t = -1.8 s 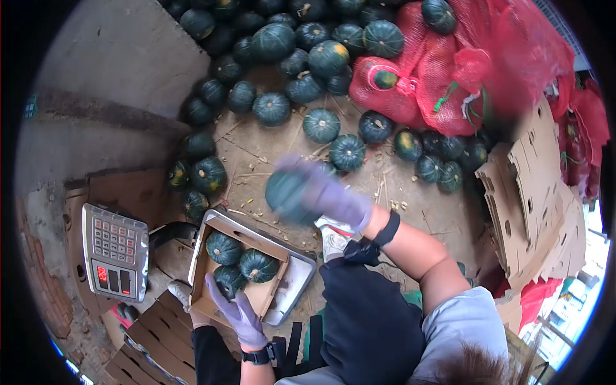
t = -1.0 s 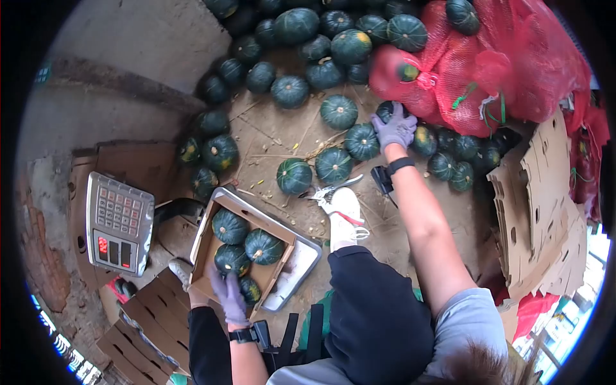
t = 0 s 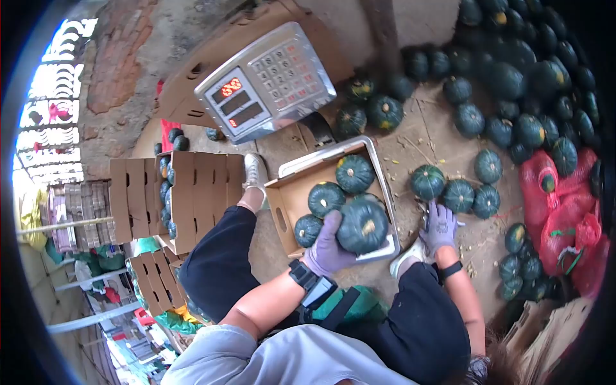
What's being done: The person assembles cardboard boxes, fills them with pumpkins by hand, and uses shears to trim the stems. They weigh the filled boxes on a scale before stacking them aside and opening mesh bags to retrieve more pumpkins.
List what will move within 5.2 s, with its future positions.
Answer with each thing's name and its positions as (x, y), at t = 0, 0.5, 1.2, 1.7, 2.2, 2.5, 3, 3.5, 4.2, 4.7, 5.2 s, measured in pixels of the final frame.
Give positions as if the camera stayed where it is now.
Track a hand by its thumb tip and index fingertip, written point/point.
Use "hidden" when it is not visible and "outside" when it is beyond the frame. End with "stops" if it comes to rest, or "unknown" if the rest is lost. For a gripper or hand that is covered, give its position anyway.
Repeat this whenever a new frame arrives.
dark green pumpkin: (362, 226) (382, 200) (385, 198) (398, 227) (287, 196) (291, 194) stops
metal pruning shears: (438, 217) (469, 219) (423, 221) (422, 221) (479, 243) (405, 228) (380, 227) (391, 190) (370, 181) (324, 232) (311, 241)
left hand: (331, 210)/(373, 203) (351, 181)/(390, 182) (376, 179)/(395, 181) (394, 210)/(413, 213) (271, 196)/(279, 193) (292, 205)/(271, 190) (356, 223)/(359, 208) (361, 271)/(367, 261) (343, 172)/(344, 162) (308, 250)/(295, 233) (303, 237)/(300, 224)
right hand: (421, 232)/(434, 200) (488, 228)/(468, 201) (426, 243)/(422, 201) (415, 229)/(414, 194) (468, 253)/(475, 222) (418, 235)/(395, 205) (399, 237)/(382, 212) (405, 199)/(383, 171) (383, 194)/(368, 162) (345, 226)/(320, 219) (331, 244)/(311, 222)

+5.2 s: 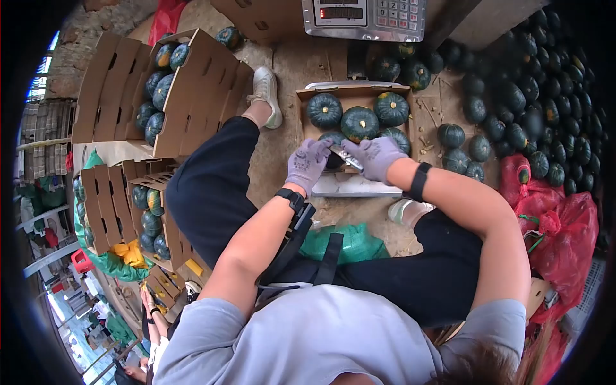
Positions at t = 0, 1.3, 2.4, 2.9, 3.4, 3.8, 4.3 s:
cardboard tray box: (356, 125) (115, 245) hidden hidden hidden hidden hidden
green pumpkin with yellow patch: (332, 149) (131, 270) hidden hidden hidden hidden hidden
dark green pumpkin: (324, 110) (97, 264) hidden hidden hidden hidden hidden
green pumpkin with orange patch: (359, 124) (102, 249) hidden hidden hidden hidden hidden
dark green pumpkin: (391, 109) (74, 239) hidden hidden hidden hidden hidden
dark green pumpkin: (395, 142) (120, 218) hidden hidden hidden hidden hidden
foldable cardboard box: hidden hidden hidden (522, 349) (526, 355) hidden outside
left hand: (325, 157)/(327, 142) (131, 308)/(124, 294) unknown
right hand: (369, 164)/(350, 138) (267, 204)/(213, 154) (441, 281)/(443, 273) (492, 320)/(489, 316) (506, 351)/(508, 342) (526, 381)/(534, 376) (594, 170)/(586, 132)

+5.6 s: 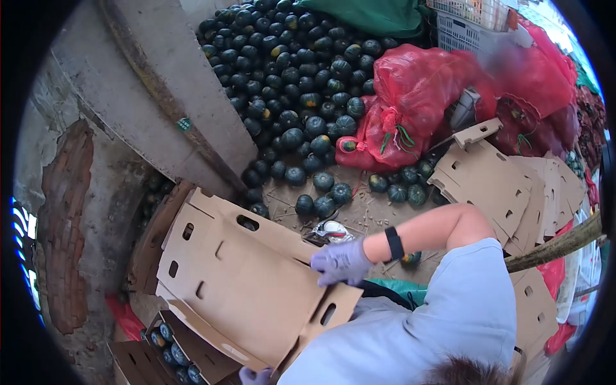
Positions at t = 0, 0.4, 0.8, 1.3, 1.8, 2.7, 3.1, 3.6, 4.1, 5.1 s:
foldable cardboard box: (252, 294) (246, 288) (250, 279) (276, 307) (283, 310) (274, 170) (269, 171) stops
foldable cardboard box: hidden hidden hidden (190, 259) (190, 259) (190, 259) (200, 307) (190, 301) (244, 293) (235, 275)
left hand: (266, 370)/(264, 370) (258, 344)/(239, 338) (257, 346)/(242, 338) (202, 338)/(210, 324) (212, 338)/(222, 331) (197, 349)/(188, 347) (204, 333)/(200, 335) (185, 359)/(164, 348) (284, 377)/(274, 366) (192, 355)/(172, 342)
right hand: (337, 285)/(313, 285) (289, 275)/(270, 256) (295, 293)/(282, 293) (263, 260)/(245, 230) (274, 253)/(260, 247) (307, 177)/(304, 171) (257, 244)/(254, 221) (272, 208)/(246, 200) (342, 285)/(313, 283) (315, 311)/(302, 308)

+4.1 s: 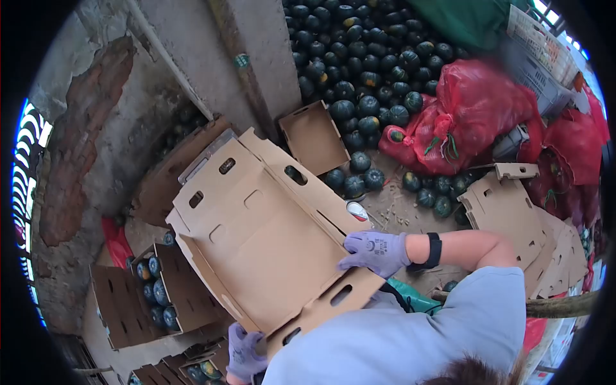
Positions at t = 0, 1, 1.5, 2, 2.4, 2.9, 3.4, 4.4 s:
foldable cardboard box: (274, 255) (270, 207) (297, 248) (296, 249) (309, 270) (359, 104) stops
foldable cardboard box: (212, 188) (212, 188) (212, 188) (212, 188) (212, 188) (264, 226) (239, 211) (265, 241)
left hand: (267, 348)/(261, 334) (182, 305)/(162, 284) (207, 282)/(212, 267) (237, 295)/(232, 288) (241, 285)/(237, 276) (216, 300)/(202, 289) (176, 287)/(159, 264) (283, 313)/(269, 299)
right hand: (360, 271)/(334, 261) (325, 290)/(312, 283) (309, 212)/(294, 211) (304, 242)/(282, 221) (289, 246)/(280, 233) (326, 183)/(324, 169) (330, 156)/(310, 142) (324, 287)/(319, 281)

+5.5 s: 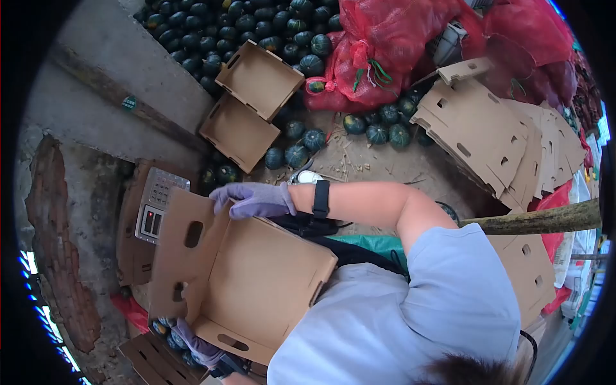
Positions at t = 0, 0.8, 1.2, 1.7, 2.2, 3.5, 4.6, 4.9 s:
foldable cardboard box: (252, 284) (259, 287) (187, 284) (260, 251) (255, 234) stops
green pumpkin with pale patch: hidden hidden hidden (413, 93) (272, 185) hidden (255, 208) (255, 208)
light green pumpkin: (399, 135) (399, 135) (399, 135) (399, 135) (399, 135) (401, 133) (251, 248) (250, 233)
green ribbed pumpkin: (377, 134) (377, 134) (377, 134) (377, 134) (377, 134) (377, 134) (375, 134) (355, 133)
left hand: (180, 323)/(174, 306) (216, 297)/(204, 292) (169, 314)/(170, 313) (222, 256)/(218, 249) (261, 181)/(246, 177) (240, 212)/(244, 211) (240, 234)/(240, 234) (244, 222)/(235, 222)
right hand: (234, 221)/(211, 205) (237, 235)/(220, 227) (377, 126)/(380, 113) (401, 112)/(409, 92) (299, 157)/(287, 145) (394, 129)/(410, 125) (368, 137)/(375, 121) (361, 121)/(354, 118)

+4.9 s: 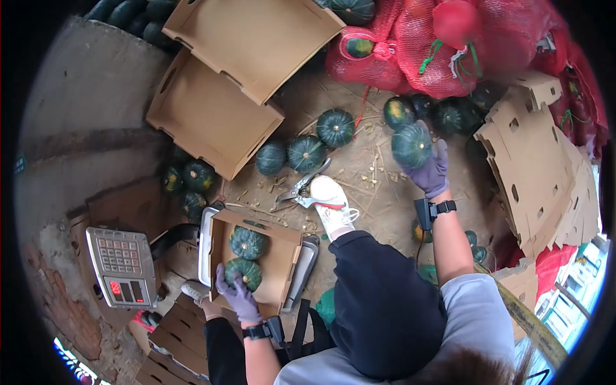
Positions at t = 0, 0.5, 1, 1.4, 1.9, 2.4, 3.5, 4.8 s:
metal pruning shears: (301, 191) (301, 191) (301, 191) (301, 191) (301, 191) (298, 195) (225, 286) (245, 270)
green ribbed pumpkin: (411, 146) (254, 284) (259, 301) (259, 298) (259, 298) (259, 298) (259, 298) hidden
dark green ribbed pumpkin: (306, 153) (306, 153) (306, 155) (305, 171) (248, 252) (275, 235) stops
left hand: (237, 275)/(222, 267) (246, 296)/(226, 268) (246, 303)/(243, 297) (232, 294)/(214, 288) (256, 278)/(224, 262) (244, 311)/(219, 306) (230, 302)/(211, 298) (248, 284)/(227, 279)
right hand: (433, 142)/(414, 122) (283, 259)/(254, 246) (298, 176)/(285, 142) (303, 173)/(285, 141) (256, 270)/(227, 261) (313, 207)/(285, 186) (227, 276)/(212, 287) (254, 262)/(227, 271)

